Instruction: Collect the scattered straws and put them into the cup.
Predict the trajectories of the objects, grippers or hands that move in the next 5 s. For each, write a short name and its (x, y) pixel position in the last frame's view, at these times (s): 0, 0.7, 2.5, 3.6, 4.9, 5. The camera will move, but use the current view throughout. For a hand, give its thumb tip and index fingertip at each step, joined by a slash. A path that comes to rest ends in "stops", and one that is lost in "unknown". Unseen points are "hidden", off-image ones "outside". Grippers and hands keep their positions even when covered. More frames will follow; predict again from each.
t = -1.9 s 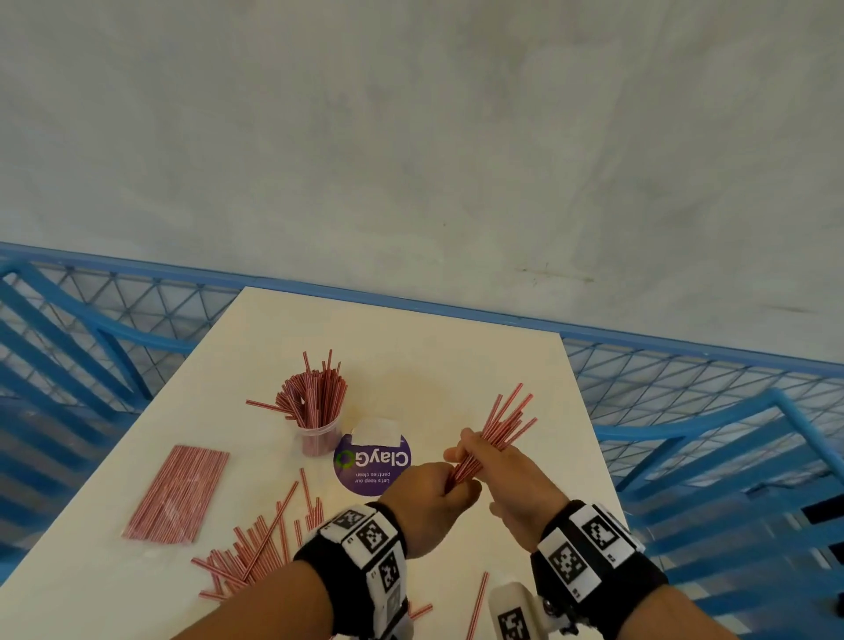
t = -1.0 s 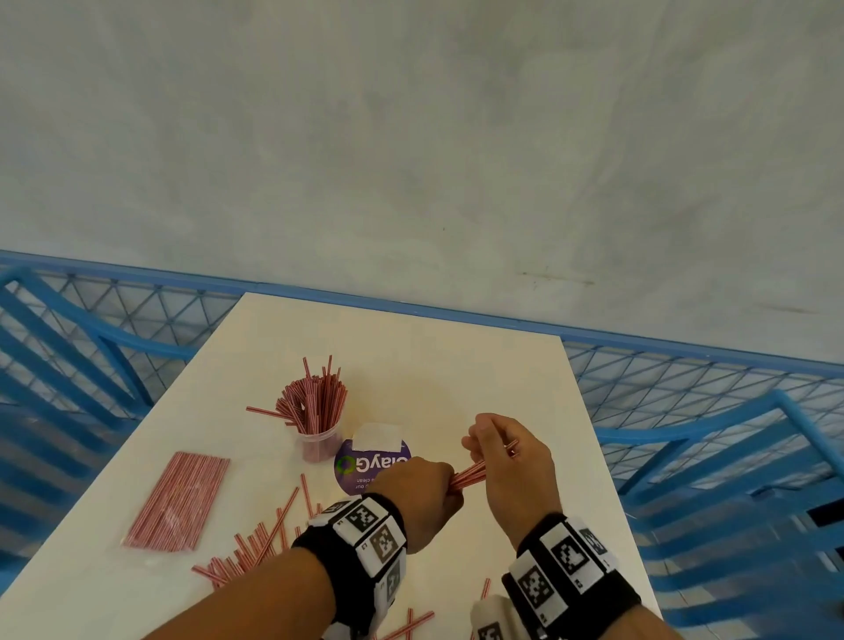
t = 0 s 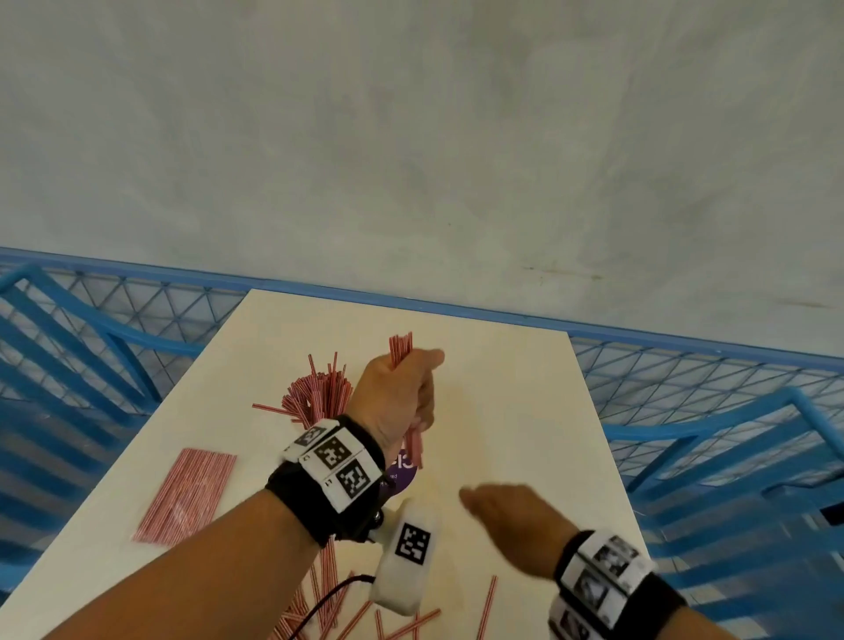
bunch of red striped straws: (407, 399) (481, 419) (271, 327) hidden hidden hidden
left hand: (443, 357)/(422, 392) (518, 394)/(496, 427) (293, 304)/(289, 334) (330, 321)/(327, 312) (367, 639)/(341, 615) (366, 636)/(342, 610)
right hand: (473, 492)/(474, 511) (437, 534)/(449, 546) (485, 551)/(483, 580) (469, 566)/(487, 578) (413, 602)/(417, 600) (418, 604)/(416, 601)

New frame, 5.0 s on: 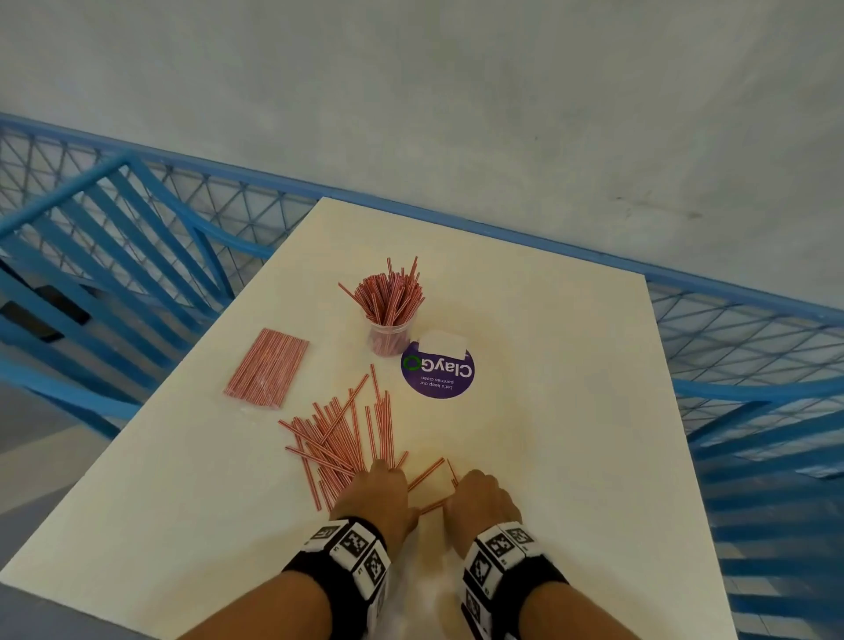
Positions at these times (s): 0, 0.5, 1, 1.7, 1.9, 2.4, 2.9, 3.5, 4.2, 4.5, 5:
bunch of red striped straws: (422, 479) (425, 474) (429, 469) (426, 455) (418, 436) (431, 433) (460, 419) (405, 438) (339, 410) (359, 401) (357, 387)
left hand: (421, 500)/(399, 479) (408, 479)/(404, 470) (403, 477)/(401, 466) (402, 463)/(397, 454) (405, 454)/(401, 446) (428, 438)/(427, 452) (459, 429)/(454, 456) (412, 442)/(393, 466) (345, 416)/(328, 412) (343, 414)/(338, 411) (358, 396)/(348, 403)
right hand: (468, 487)/(464, 486) (483, 487)/(475, 480) (481, 478)/(473, 475) (477, 471)/(474, 472) (471, 472)/(473, 471) (470, 450)/(464, 453) (474, 399)/(464, 408) (425, 389)/(414, 411) (390, 431)/(396, 428) (393, 428)/(394, 433) (412, 418)/(414, 428)

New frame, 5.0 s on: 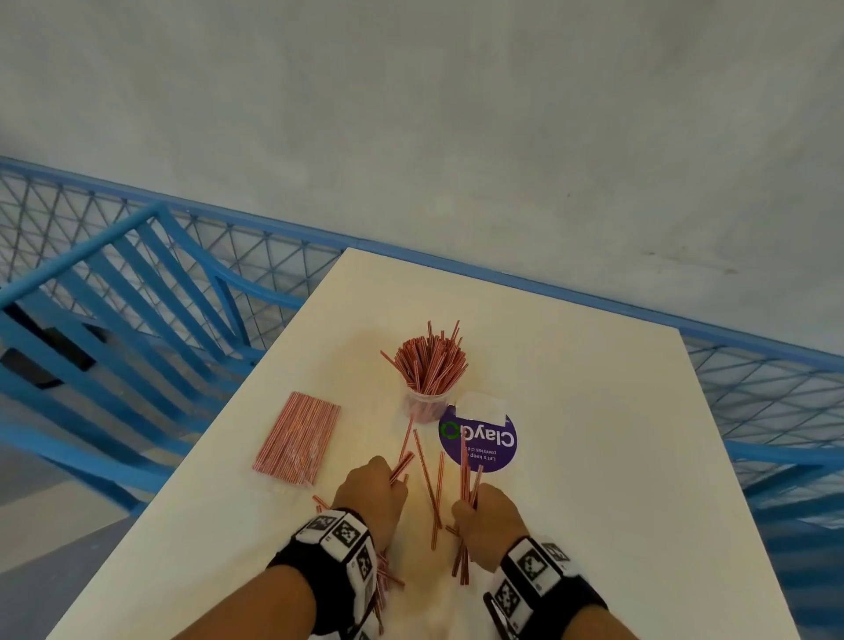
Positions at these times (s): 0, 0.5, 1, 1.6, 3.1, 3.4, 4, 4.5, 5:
bunch of red striped straws: (400, 467) (457, 466) (449, 463) (440, 437) (460, 408) (510, 419) (426, 290) hidden hidden
left hand: (400, 476)/(388, 484) (461, 456)/(456, 491) (453, 431)/(459, 457) (457, 373)/(466, 427) (499, 341)/(475, 391) (546, 362)/(520, 406) (447, 262)/(462, 299) (440, 291)/(450, 326) (467, 315)/(458, 311)
right hand: (458, 500)/(463, 514) (469, 501)/(454, 515) (461, 512)/(458, 538) (460, 574)/(466, 575) (509, 488)/(509, 499) (473, 494)/(480, 510) (493, 510)/(520, 541) (493, 492)/(515, 520) (481, 505)/(493, 501)

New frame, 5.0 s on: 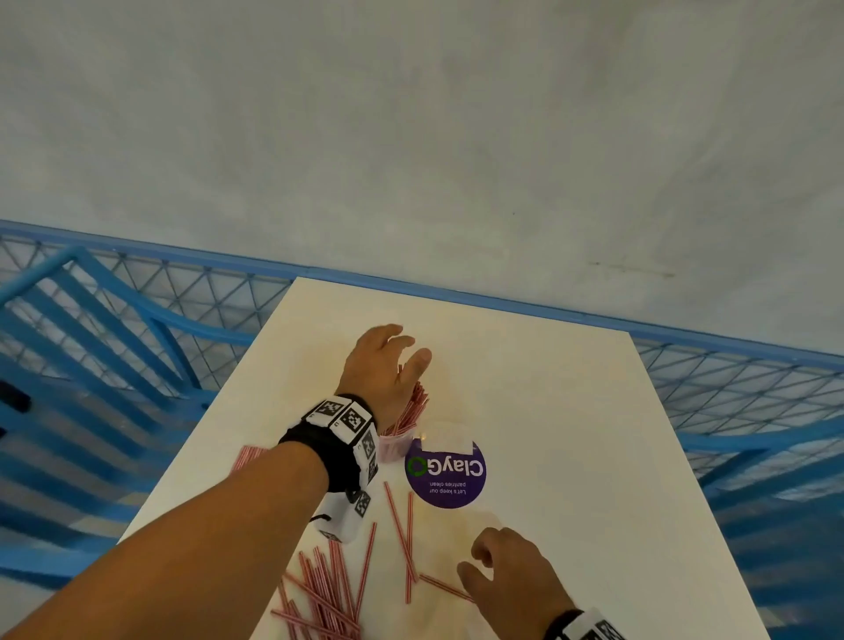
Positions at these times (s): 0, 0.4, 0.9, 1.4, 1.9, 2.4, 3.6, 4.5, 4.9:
bunch of red striped straws: (323, 594) (323, 594) (327, 607) (338, 577) (355, 556) (439, 560) (444, 532) (408, 472) (414, 461)
left hand: (421, 352)/(413, 345) (366, 484)/(354, 504) (364, 629)/outside (345, 618)/(334, 622) (355, 560)/(351, 571) (429, 585)/(426, 589) (459, 542)/(444, 545) (427, 397)/(432, 459) (435, 390)/(431, 457)
right hand: (452, 554)/(464, 546) (417, 612)/(435, 592) (418, 639)/(437, 619) (426, 627)/(444, 626) (418, 559)/(430, 601) (443, 495)/(440, 503) (443, 466)/(438, 445) (399, 571)/(399, 623) (406, 612)/(401, 631)

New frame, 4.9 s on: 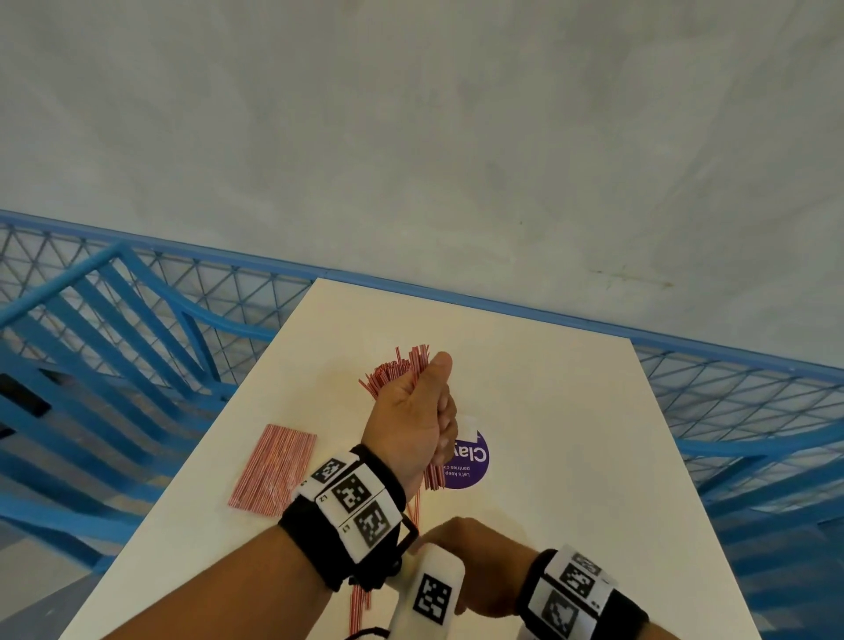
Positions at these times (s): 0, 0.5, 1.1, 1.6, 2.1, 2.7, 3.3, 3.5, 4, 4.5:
bunch of red striped straws: (427, 420) (428, 428) (448, 466) (400, 365) (393, 338) hidden hidden hidden hidden hidden
left hand: (446, 360)/(442, 414) (451, 426)/(427, 467) (465, 462)/(463, 476) (418, 328)/(422, 373) (404, 311)/(410, 335) (424, 346)/(420, 336) (410, 360)/(395, 321) (385, 455)/(372, 443) outside (349, 602)/(328, 614)
right hand: (416, 555)/(410, 575) (483, 412)/(468, 431) (439, 408)/(425, 387) (487, 403)/(479, 382) (513, 447)/(505, 431) (500, 444)/(500, 432) (466, 500)/(474, 486) (456, 545)/(465, 525) (466, 560)/(465, 553) (466, 568)/(470, 570)

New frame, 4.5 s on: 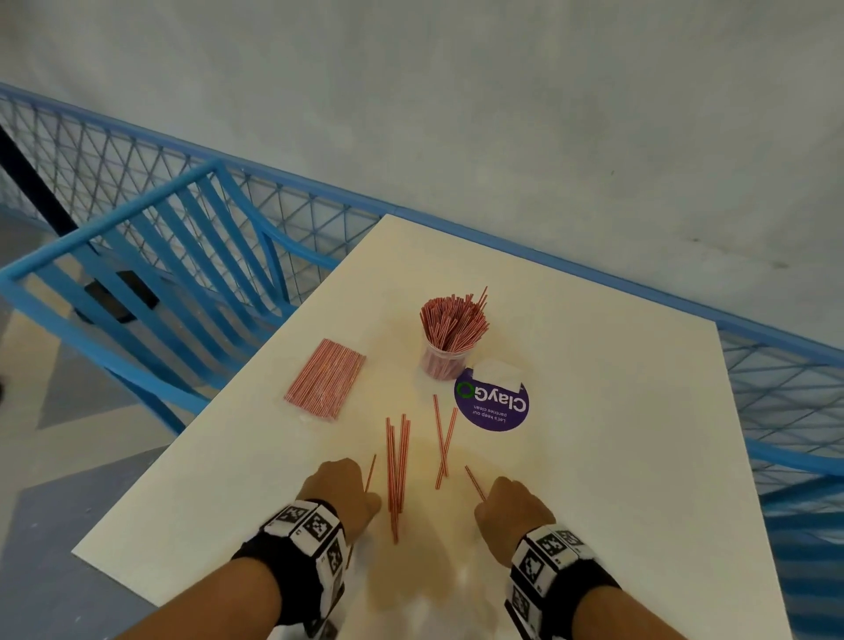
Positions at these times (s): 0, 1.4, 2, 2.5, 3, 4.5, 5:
small bunch of red striped straws: (397, 472) (405, 441) (381, 458) (379, 460) (378, 464) (498, 367) (488, 358)
few red striped straws: (444, 442) (428, 425) (435, 427) (431, 438) (433, 432) hidden hidden
left hand: (375, 496)/(356, 500) (382, 443)/(379, 438) (389, 441)/(388, 439) (396, 453)/(387, 449) (397, 484)/(394, 471) (523, 364)/(505, 389) (501, 352)/(484, 376)
right hand: (486, 497)/(490, 501) (446, 442)/(449, 441) (448, 444)/(449, 442) (453, 444)/(453, 438) (448, 453)/(451, 438) (510, 278)/(503, 249) (545, 290)/(537, 262)

